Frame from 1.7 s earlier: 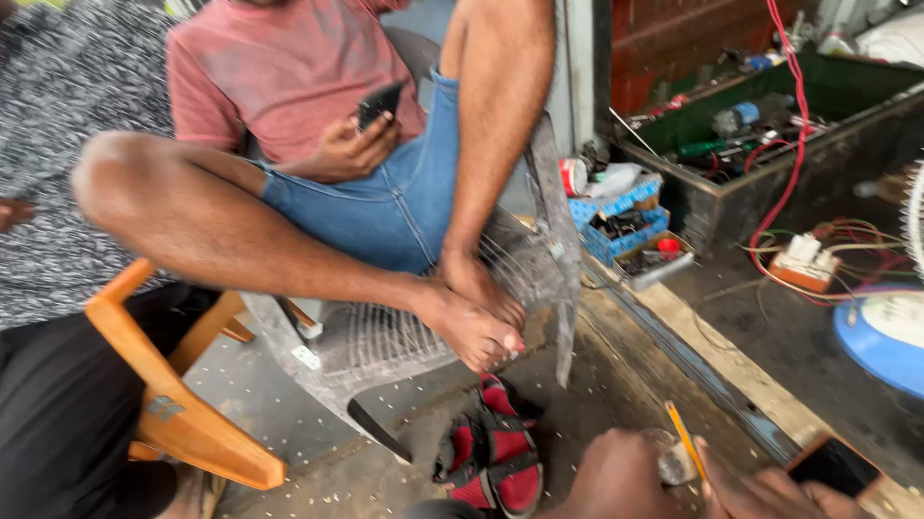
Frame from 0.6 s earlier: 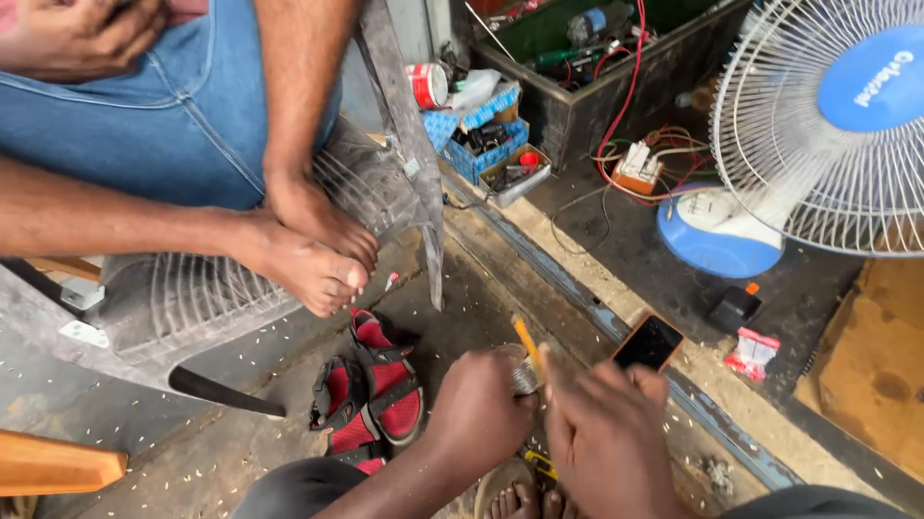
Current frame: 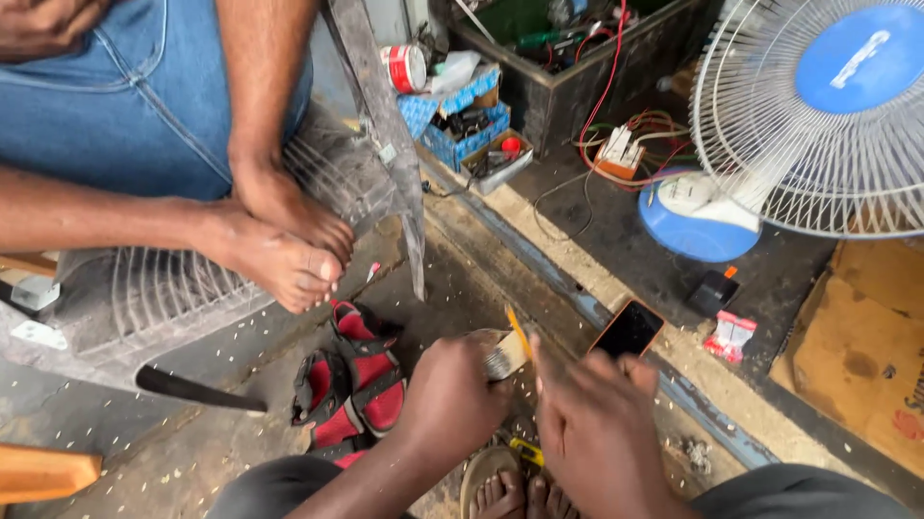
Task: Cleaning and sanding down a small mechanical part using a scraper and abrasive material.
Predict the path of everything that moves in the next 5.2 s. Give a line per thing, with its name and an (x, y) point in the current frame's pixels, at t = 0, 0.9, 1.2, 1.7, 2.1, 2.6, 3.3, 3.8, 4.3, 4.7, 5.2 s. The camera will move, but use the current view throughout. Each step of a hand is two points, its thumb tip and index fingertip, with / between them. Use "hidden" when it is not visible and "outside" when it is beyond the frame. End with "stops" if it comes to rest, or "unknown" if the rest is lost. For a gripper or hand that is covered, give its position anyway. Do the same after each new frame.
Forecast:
small gray metal part: (502, 358) (495, 351) (495, 348) (495, 344) (497, 352) (500, 357) (495, 357) (497, 362) (493, 361) (502, 364) (483, 348)
yellow hacksaw blade: (524, 343) (515, 358) (506, 358) (506, 355) (513, 335) (519, 346) (515, 350) (517, 357) (514, 358) (514, 337) (517, 342)
left hand: (499, 379)/(497, 362) (494, 377)/(489, 365) (492, 377)/(487, 363) (492, 375)/(489, 358) (492, 379)/(490, 362) (496, 378)/(496, 360) (497, 381)/(495, 365) (501, 388)/(493, 373) (496, 388)/(496, 367) (497, 387)/(501, 363) (481, 375)/(478, 364)
right hand: (540, 397)/(533, 357) (535, 395)/(527, 346) (531, 390)/(523, 350) (529, 392)/(520, 358) (530, 392)/(520, 345) (531, 385)/(524, 340) (532, 375)/(520, 336) (537, 380)/(525, 345) (536, 385)/(524, 339) (530, 389)/(518, 341) (524, 405)/(514, 344)

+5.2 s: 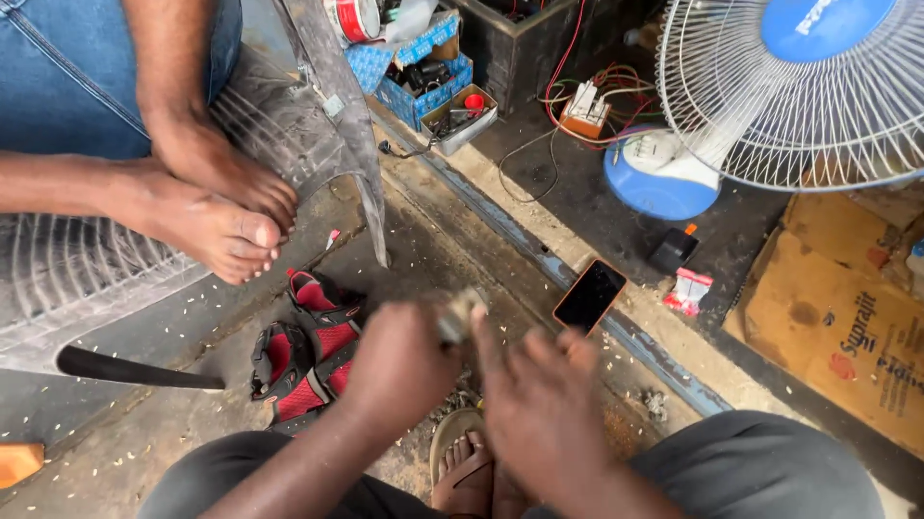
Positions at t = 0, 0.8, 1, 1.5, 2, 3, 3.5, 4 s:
small gray metal part: (458, 319) (456, 317) (456, 316) (453, 312) (452, 311) (453, 314) (464, 315) (398, 278)
yellow hacksaw blade: (492, 311) (497, 318) (498, 320) (550, 297) (484, 320) (499, 293) (505, 281) (428, 304)
left hand: (456, 346)/(452, 335) (453, 345)/(444, 332) (448, 343)/(445, 331) (446, 337)/(449, 309) (449, 337)/(443, 310) (444, 341)/(454, 310) (461, 340)/(465, 304) (435, 295)/(426, 282)
right hand: (500, 374)/(489, 313) (501, 370)/(488, 310) (511, 345)/(507, 300) (559, 378)/(545, 360) (509, 349)/(514, 352) (499, 380)/(496, 360) (520, 330)/(520, 333) (453, 331)/(452, 335)

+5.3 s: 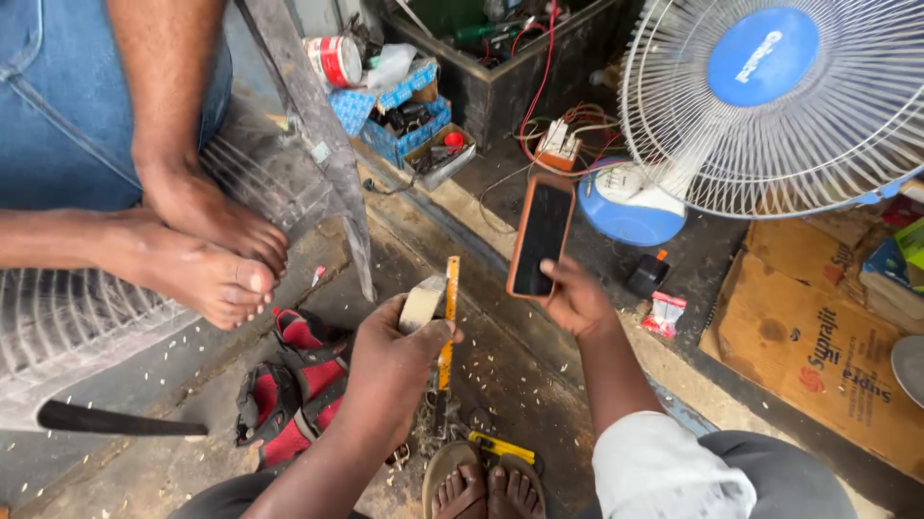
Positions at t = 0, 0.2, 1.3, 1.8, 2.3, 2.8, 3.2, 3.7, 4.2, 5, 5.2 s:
small gray metal part: (420, 306) (409, 302) (441, 308) (429, 295) (433, 289) (432, 285) stops
yellow hacksaw blade: (446, 353) (437, 348) (461, 295) (449, 288) (452, 283) (451, 279) stops
smartphone in orange case: (541, 236) (554, 198) (464, 390) (442, 387) (457, 378) (463, 374) (461, 364) (455, 364) (459, 369) stops
left hand: (446, 324)/(447, 306) (435, 317)/(436, 300) (450, 318)/(460, 316) (448, 307)/(449, 305) (448, 305)/(442, 299) (447, 300)/(447, 297) (447, 292)/(447, 294) (439, 294)/(446, 293) (448, 295)/(447, 293) stops
right hand: (546, 264)/(534, 246) (577, 225)/(542, 180) (510, 357)/(441, 376) (489, 391)/(431, 387) (488, 406)/(458, 388) (485, 413)/(469, 385) (512, 357)/(468, 352) (484, 410)/(461, 370) (468, 417)/(465, 381) (465, 427)/(462, 386) (472, 419)/(467, 379)

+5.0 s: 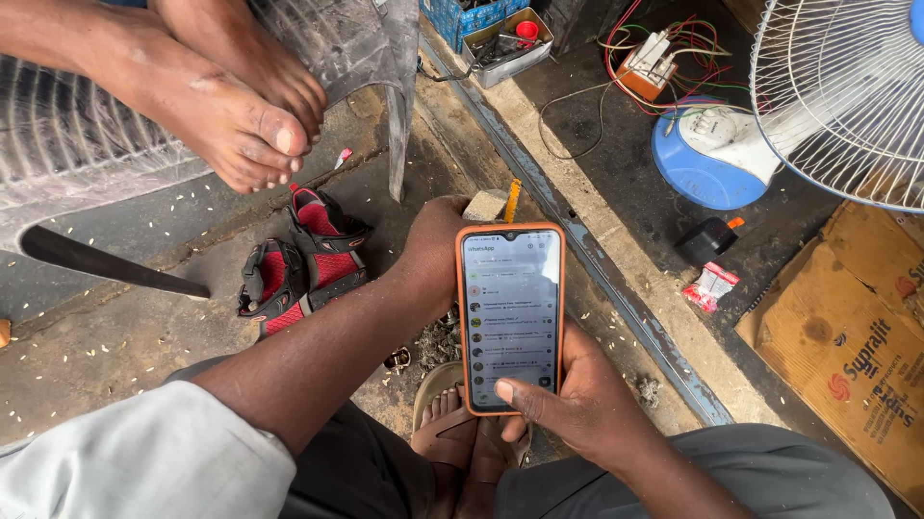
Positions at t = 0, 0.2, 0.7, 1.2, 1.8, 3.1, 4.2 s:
smartphone in orange case: (511, 319) (514, 317) (511, 306) (512, 305) (512, 304) (511, 338) (515, 334)
left hand: (508, 228)/(504, 221) (510, 228)/(506, 222) (502, 224)/(501, 218) (502, 218)/(501, 210) (505, 217)/(503, 216) (518, 246)/(501, 228) (512, 242)/(493, 211)
right hand: (503, 380)/(502, 333) (511, 373)/(508, 326) (526, 365)/(526, 291) (522, 353)/(519, 293) (484, 382)/(521, 297) (537, 343)/(489, 348) (521, 361)/(495, 355)

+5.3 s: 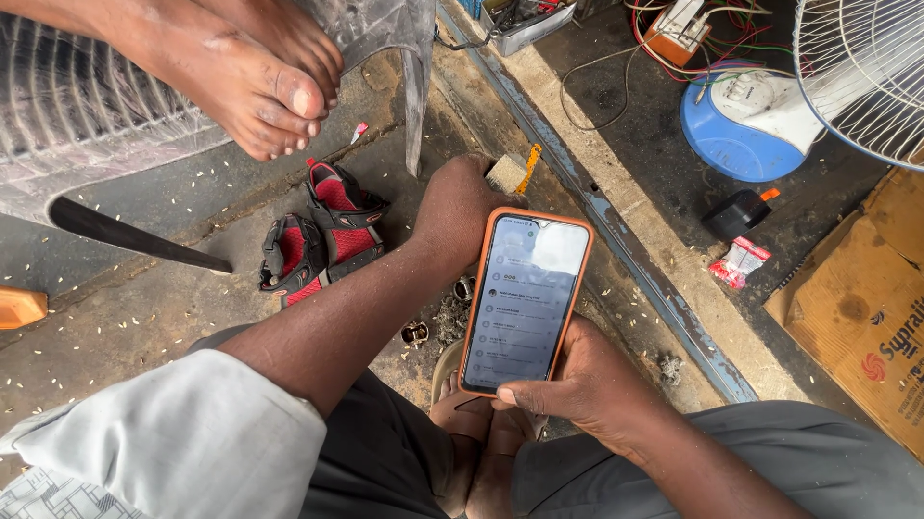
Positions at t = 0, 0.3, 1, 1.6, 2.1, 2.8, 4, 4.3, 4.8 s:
small gray metal part: (507, 174) (508, 173) (507, 169) (507, 168) (507, 169) (494, 158) (507, 162) stops
yellow hacksaw blade: (528, 172) (529, 170) (528, 168) (528, 165) (529, 168) (519, 156) (514, 219) (509, 224) (507, 217)
smartphone in orange case: (525, 304) (524, 303) (521, 306) (516, 302) (515, 303) (552, 259) (672, 230) (673, 228) (701, 204)
left hand: (523, 208)/(505, 189) (525, 209)/(505, 195) (523, 204)/(506, 181) (523, 202)/(505, 181) (525, 205)/(509, 187) (511, 192)/(501, 166) (530, 195)/(525, 184) (525, 199)/(522, 180) (522, 199)/(517, 183)
right hand: (505, 393)/(509, 328) (503, 387)/(509, 335) (545, 309)/(500, 324) (523, 356)/(505, 330) (570, 291)/(513, 304) (575, 304)/(518, 289) (700, 258)/(693, 257) (625, 284)/(683, 281) (594, 298)/(642, 268)

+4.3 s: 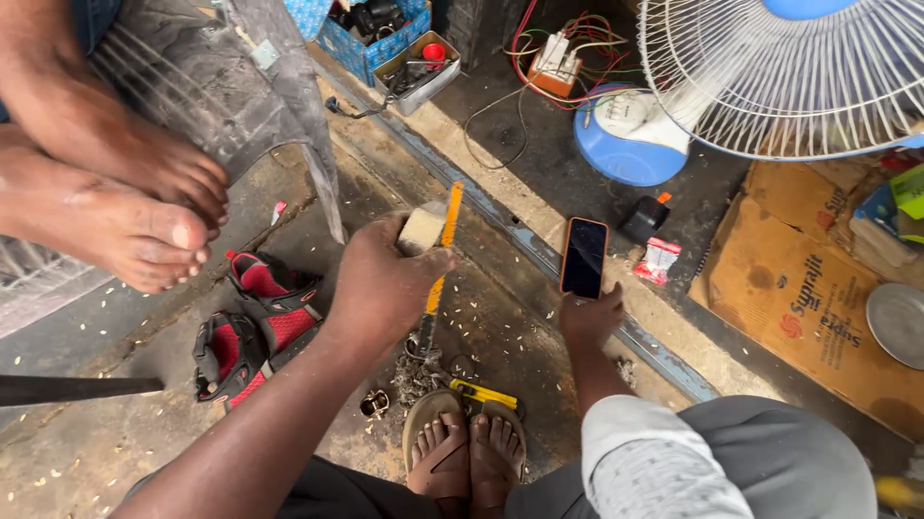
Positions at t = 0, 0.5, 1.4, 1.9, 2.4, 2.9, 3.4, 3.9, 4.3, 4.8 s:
small gray metal part: (422, 231) (419, 224) (454, 285) (441, 275) (532, 294) (502, 289) (488, 305) (463, 295) (483, 302) (491, 295)
yellow hacksaw blade: (437, 281) (435, 274) (489, 267) (555, 256) (577, 247) (536, 312) (521, 324) (497, 300) (531, 315) (521, 289)
smartphone in orange case: (583, 259) (594, 243) stops
left hand: (447, 256)/(441, 236) (445, 255)/(438, 239) (476, 313)/(465, 268) (472, 304)/(455, 273) (557, 321)/(552, 282) (509, 320)/(490, 293) (486, 334)/(479, 311) (478, 320)/(461, 282) (488, 338)/(486, 270) (506, 323)/(492, 269)
right hand: (572, 296)/(623, 282) (547, 316)/(584, 278) (495, 299)/(473, 284) (551, 283)/(543, 269) (592, 276)/(577, 231) (530, 325)/(524, 266) (512, 312)/(500, 269) (501, 316)/(487, 268) (519, 301)/(508, 259) (525, 313)/(510, 279)

